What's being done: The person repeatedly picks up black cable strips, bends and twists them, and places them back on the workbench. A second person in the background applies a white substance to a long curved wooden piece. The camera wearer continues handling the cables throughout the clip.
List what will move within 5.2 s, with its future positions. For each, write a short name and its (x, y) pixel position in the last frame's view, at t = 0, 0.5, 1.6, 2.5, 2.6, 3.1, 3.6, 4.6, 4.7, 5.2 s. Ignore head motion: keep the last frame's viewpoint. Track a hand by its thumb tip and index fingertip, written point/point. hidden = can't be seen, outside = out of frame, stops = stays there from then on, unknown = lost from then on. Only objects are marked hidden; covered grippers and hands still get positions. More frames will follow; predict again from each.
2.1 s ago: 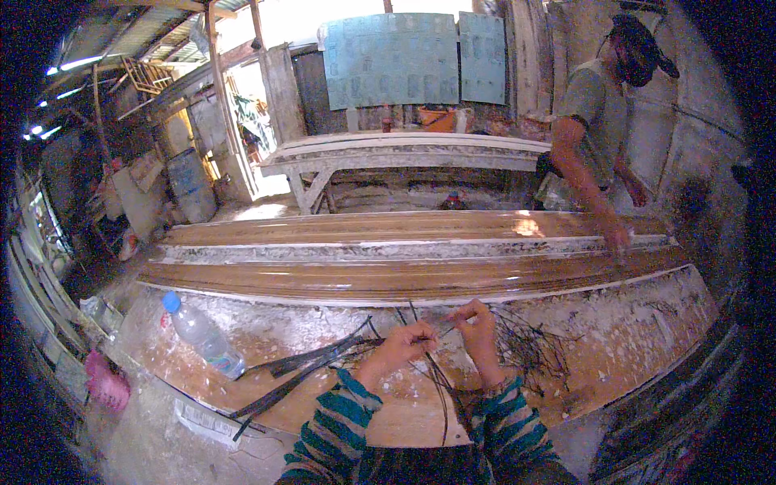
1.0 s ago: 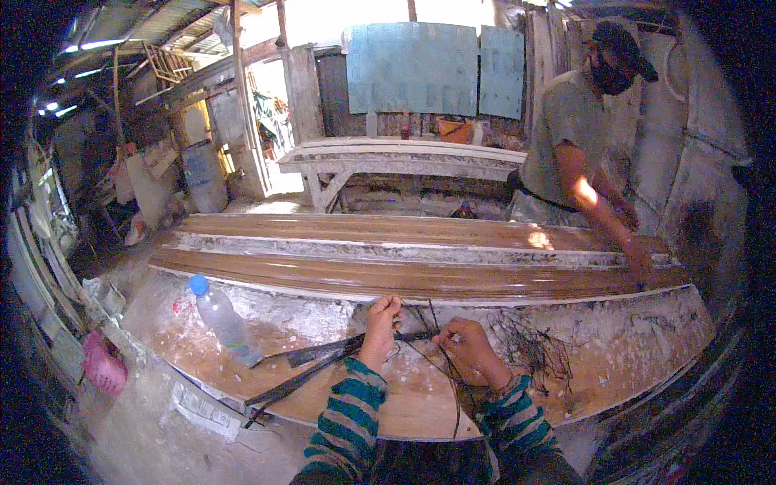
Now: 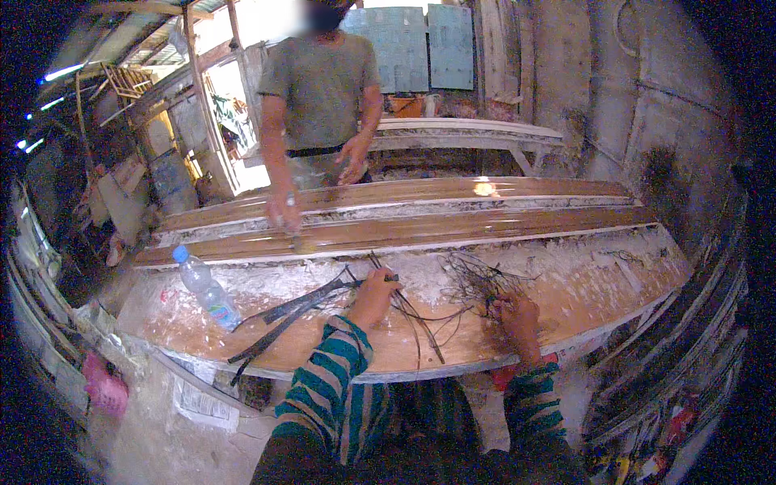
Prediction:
thin black strip: (432, 319) (425, 318) (414, 257) (414, 262) (416, 263) (410, 258) (414, 268) stops
left hand: (390, 293)/(398, 288) (384, 289)/(390, 285) (367, 261)/(369, 255) (367, 278)/(366, 275) (370, 283)/(368, 280) (388, 266)/(386, 267) (403, 274)/(404, 275) (407, 281)/(409, 281) stops
right hand: (496, 306)/(502, 301) (458, 315)/(461, 307) (468, 253)/(459, 263) (476, 252)/(470, 241) (476, 254)/(473, 240) (447, 256)/(444, 249) (414, 278)/(413, 278) stops

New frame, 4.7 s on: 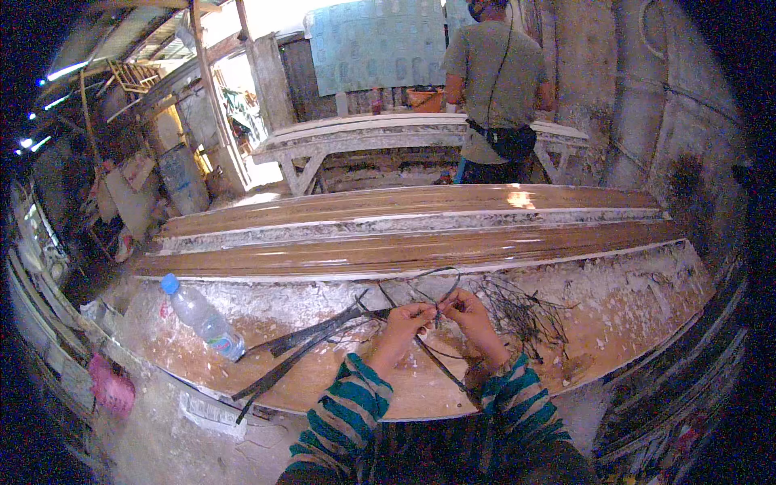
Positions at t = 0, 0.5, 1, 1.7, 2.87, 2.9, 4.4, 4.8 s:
thin black strip: (444, 295) (443, 295) (430, 295) (423, 294) (427, 299) (428, 301) (433, 300) (434, 297)
left hand: (435, 312)/(437, 311) (435, 314)/(437, 313) (433, 313)/(434, 311) (422, 304)/(426, 305) (425, 309)/(421, 299) (425, 310)/(421, 299) (432, 312)/(422, 293) (429, 310)/(419, 290)
right hand: (442, 307)/(445, 308) (439, 308)/(443, 309) (440, 307)/(442, 304) (433, 319)/(433, 315) (434, 321)/(433, 312) (433, 324)/(430, 313) (441, 306)/(443, 305) (440, 309)/(439, 305)

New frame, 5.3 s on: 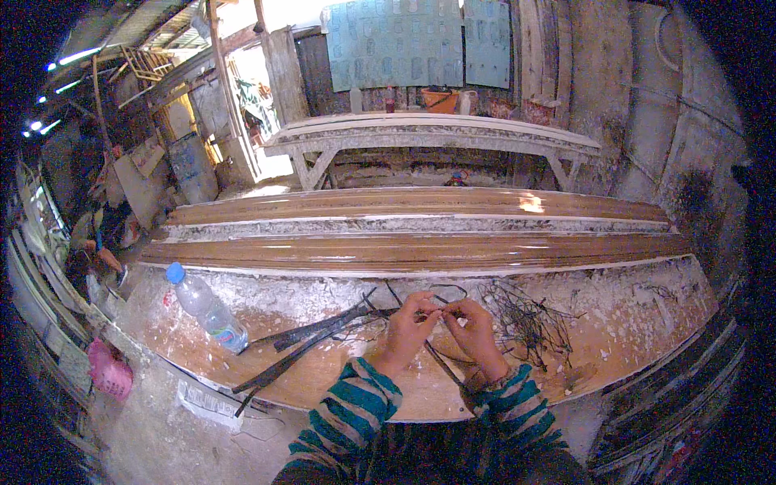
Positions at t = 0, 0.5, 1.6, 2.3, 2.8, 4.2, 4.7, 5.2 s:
thin black strip: (441, 303) (440, 313) (440, 315) (417, 301) (415, 308) (427, 293) (441, 298) (443, 299)
left hand: (437, 313)/(432, 296) (436, 311)/(436, 307) (439, 315)/(438, 311) (412, 290)/(412, 291) (414, 292)/(411, 293) (414, 297)/(408, 288) (434, 312)/(428, 289) (422, 305)/(417, 294)
right hand: (446, 315)/(448, 310) (448, 313)/(443, 312) (444, 318)/(445, 316) (423, 305)/(417, 295) (425, 318)/(424, 313) (465, 291)/(450, 289) (449, 305)/(456, 291) (466, 295)/(467, 285)

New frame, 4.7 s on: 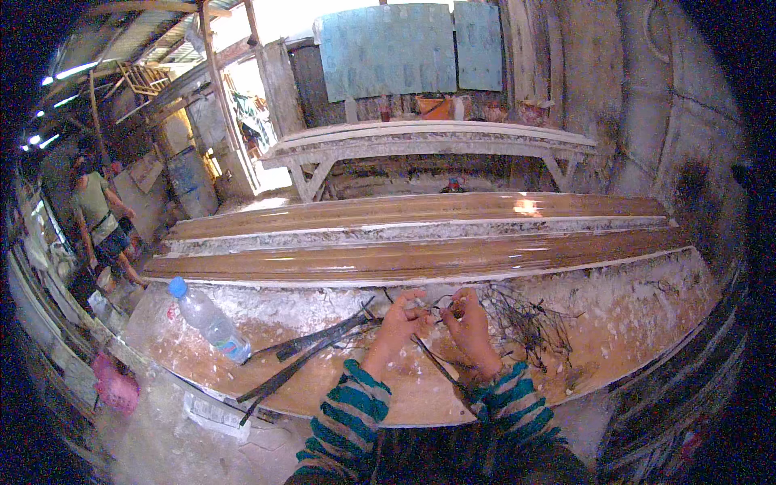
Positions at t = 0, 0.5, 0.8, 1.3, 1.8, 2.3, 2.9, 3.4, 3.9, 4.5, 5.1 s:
thin black strip: (438, 304) (440, 305) (413, 302) (412, 312) (435, 314) (448, 306) (397, 318) (418, 316) (453, 329) (397, 323) (440, 311)
left hand: (432, 318)/(425, 295) (420, 311)/(415, 301) (389, 295)/(381, 296) (397, 295)/(395, 294) (435, 320)/(430, 323) (431, 323)/(426, 322) (381, 293)/(378, 294) (411, 306)/(410, 306) (444, 361)/(444, 357) (389, 296)/(385, 298) (433, 326)/(428, 322)
right hand: (446, 311)/(453, 296) (464, 300)/(464, 290) (440, 317)/(441, 315) (431, 336)/(427, 336) (444, 312)/(446, 308) (465, 299)/(467, 295) (424, 339)/(420, 334) (424, 340)/(427, 337) (461, 304)/(457, 297) (419, 355)/(411, 345) (450, 312)/(454, 310)

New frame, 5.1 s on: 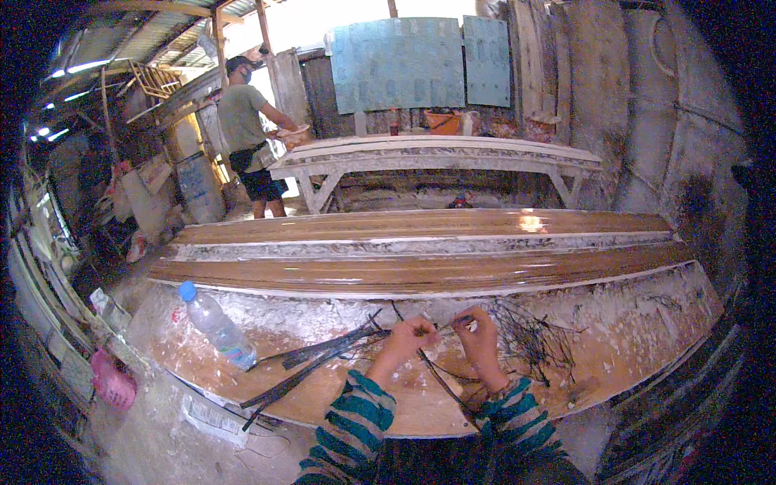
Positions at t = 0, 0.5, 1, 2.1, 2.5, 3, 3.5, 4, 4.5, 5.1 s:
thin black strip: (446, 325) (447, 315) (403, 340) (436, 316) (405, 335) (427, 329) (452, 345) (433, 316) (414, 326) (413, 318)
left hand: (438, 339)/(434, 336) (424, 325)/(417, 326) (401, 308)/(397, 310) (417, 316)/(411, 321) (399, 308)/(394, 312) (422, 323)/(421, 322) (450, 374)/(454, 371) (416, 317)/(413, 318) (384, 300)/(400, 305) (395, 310)/(392, 309)
right hand: (456, 326)/(460, 325) (468, 312)/(468, 305) (421, 364)/(416, 356) (459, 318)/(460, 314) (420, 368)/(413, 360) (432, 347)/(436, 344) (455, 323)/(458, 319) (457, 319)/(455, 314) (434, 337)/(434, 333) (437, 334)/(436, 331)

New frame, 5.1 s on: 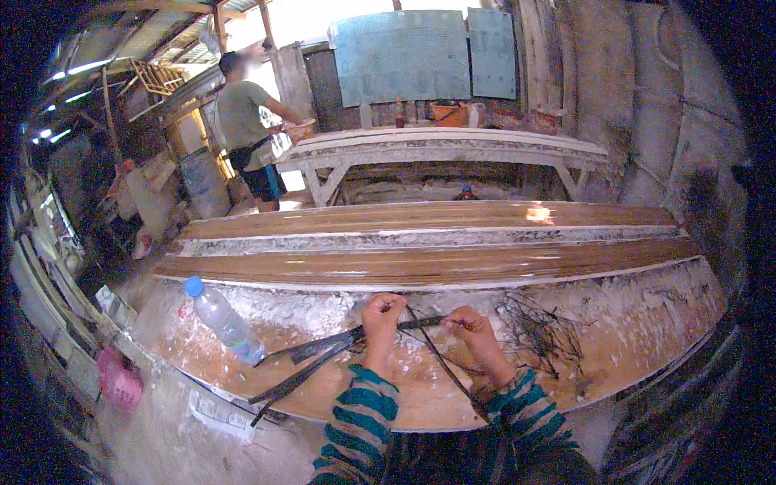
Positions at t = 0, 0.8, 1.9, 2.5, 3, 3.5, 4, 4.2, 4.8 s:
thin black strip: (423, 310) (425, 314) (455, 315) (474, 314) (438, 304) (419, 319) (433, 310) (448, 303) (454, 324)
left hand: (404, 302)/(402, 302) (411, 304)/(404, 306) (443, 326)/(441, 327) (454, 336)/(453, 335) (409, 299)/(410, 301) (390, 293)/(393, 300) (402, 295)/(402, 293) (411, 307)/(412, 300) (422, 335)/(426, 330)
right hand: (448, 326)/(446, 324) (453, 331)/(447, 333) (468, 312)/(475, 313) (490, 296)/(492, 294) (465, 313)/(470, 311) (442, 332)/(446, 335) (478, 327)/(473, 336) (533, 300)/(521, 311) (502, 292)/(487, 299)

